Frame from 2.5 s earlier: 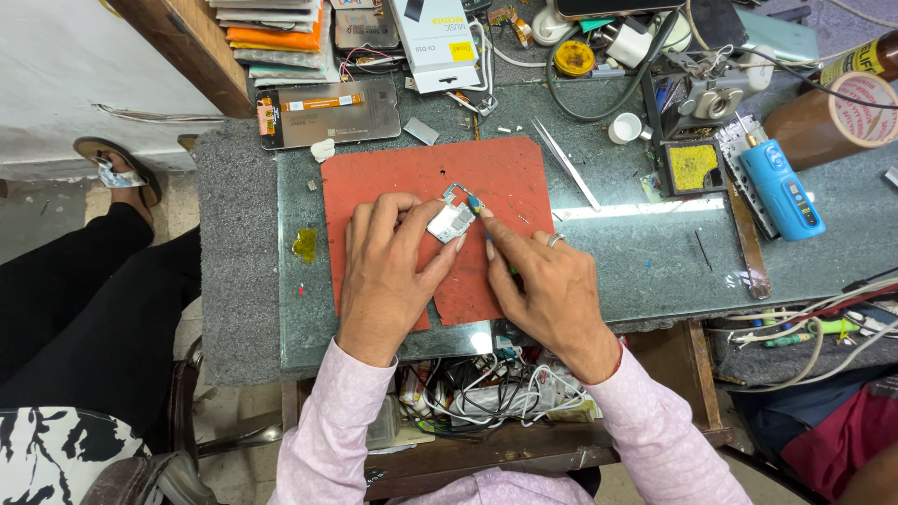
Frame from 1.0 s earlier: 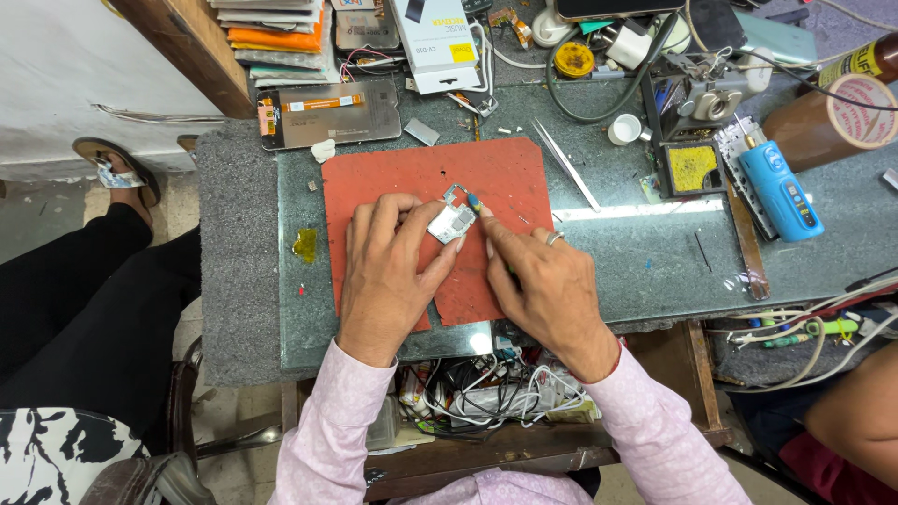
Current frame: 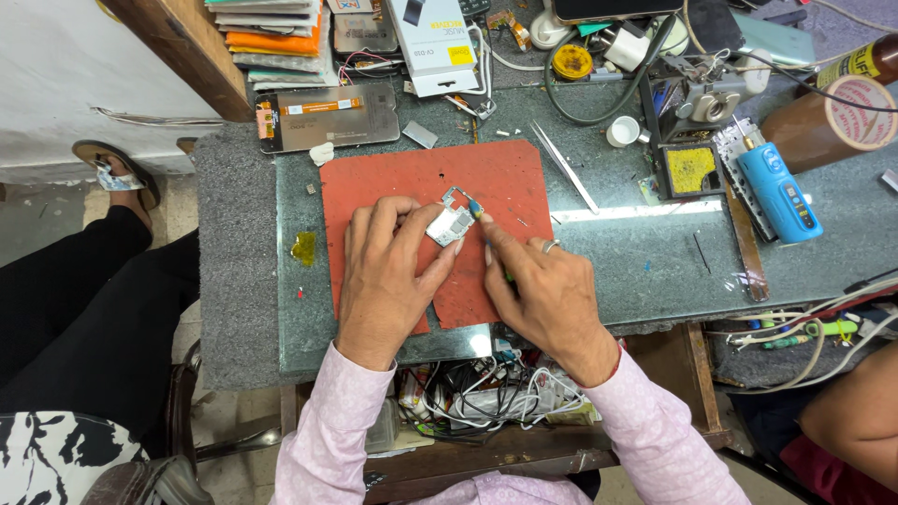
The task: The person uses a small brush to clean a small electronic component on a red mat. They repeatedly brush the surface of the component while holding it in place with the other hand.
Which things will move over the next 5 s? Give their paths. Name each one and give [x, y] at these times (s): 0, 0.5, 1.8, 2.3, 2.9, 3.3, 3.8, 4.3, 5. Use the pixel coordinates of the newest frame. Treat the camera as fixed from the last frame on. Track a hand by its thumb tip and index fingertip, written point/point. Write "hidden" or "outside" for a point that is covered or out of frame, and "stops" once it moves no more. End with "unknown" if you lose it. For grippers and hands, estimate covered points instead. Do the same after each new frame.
blue and green toothbrush: [478, 212] [478, 211] [478, 212] [477, 212] [464, 232] [467, 226] [458, 237] [456, 237] [455, 245]
left hand: [456, 250]/[438, 208] [456, 250]/[439, 208] [456, 251]/[438, 209] [455, 250]/[438, 208] [442, 237]/[436, 206] [435, 236]/[436, 207] stops
right hand: [488, 261]/[481, 219] [490, 259]/[482, 218] [492, 259]/[481, 217] [494, 255]/[487, 219] [486, 270]/[470, 233] [490, 267]/[475, 230] [484, 275]/[464, 238] stops

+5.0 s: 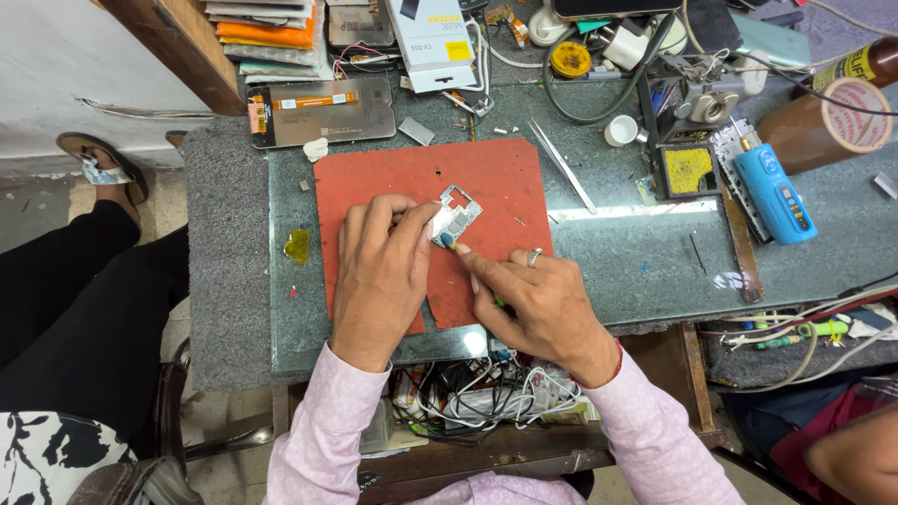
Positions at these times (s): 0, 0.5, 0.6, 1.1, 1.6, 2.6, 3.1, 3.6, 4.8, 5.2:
blue and green toothbrush: [452, 244] [456, 228] [471, 213] [515, 210] [513, 210] [499, 237] stops
small phone circuit board: [453, 217] [454, 217] [454, 220] [479, 247] [476, 240] [456, 245] stops
left hand: [431, 235]/[432, 205] [423, 239]/[434, 195] [426, 243]/[439, 199] [448, 268]/[476, 213] [465, 262]/[467, 213] unknown
right hand: [478, 281]/[458, 244] [480, 270]/[466, 231] [491, 259]/[480, 218] [527, 231]/[523, 196] [535, 220]/[527, 207] [533, 231]/[523, 230] [549, 238]/[520, 226] stops

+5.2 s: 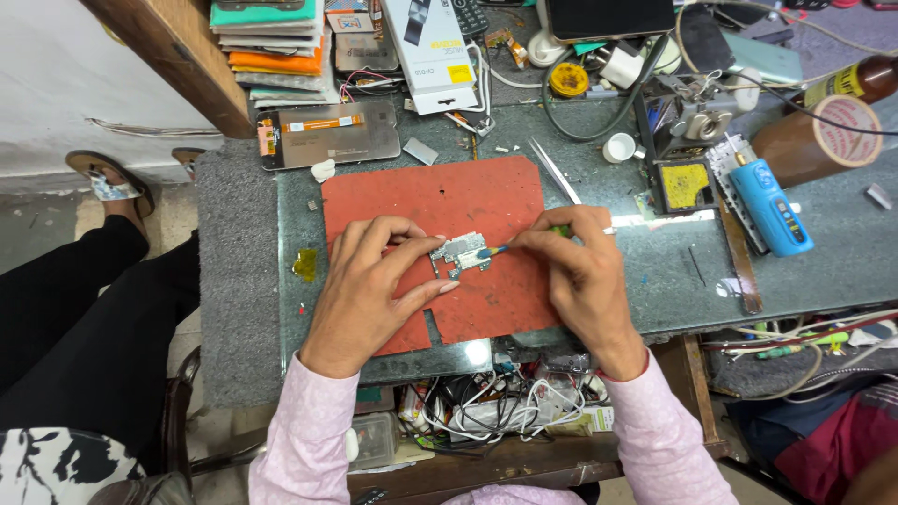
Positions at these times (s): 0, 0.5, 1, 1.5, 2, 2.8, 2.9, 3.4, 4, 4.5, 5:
blue and green toothbrush: [500, 250] [481, 259] [489, 257] [485, 261] [497, 244] [483, 253] [488, 249] [480, 256] [494, 248] [484, 252] [477, 261]
right hand: [553, 255]/[517, 235] [530, 261]/[498, 248] [542, 259]/[508, 246] [533, 263]/[498, 247] [546, 249]/[509, 234] [529, 262]/[492, 247] [536, 257]/[502, 243] [532, 262]/[495, 249] [539, 253]/[507, 239] [532, 259]/[498, 247] [523, 263]/[489, 254]

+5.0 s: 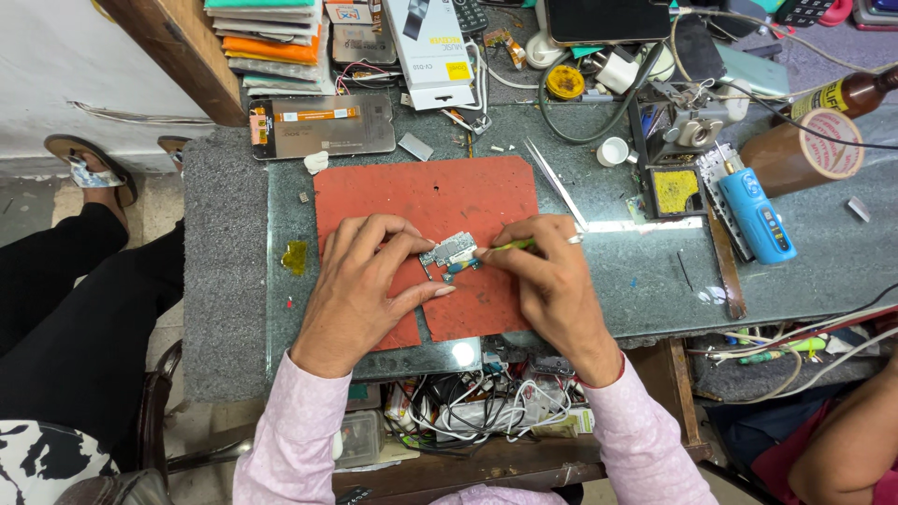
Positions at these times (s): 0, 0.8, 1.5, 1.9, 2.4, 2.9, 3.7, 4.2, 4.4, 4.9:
blue and green toothbrush: [473, 260] [478, 255] [490, 244] [476, 256] [478, 252] [482, 250] [487, 246] [489, 243] [479, 251] [478, 251]
right hand: [519, 264]/[485, 253] [524, 260]/[491, 250] [537, 252]/[502, 235] [520, 261]/[489, 251] [525, 262]/[491, 246] [525, 255]/[495, 243] [533, 254]/[499, 238] [534, 249]/[503, 233] [528, 259]/[494, 243] [528, 261]/[493, 246]

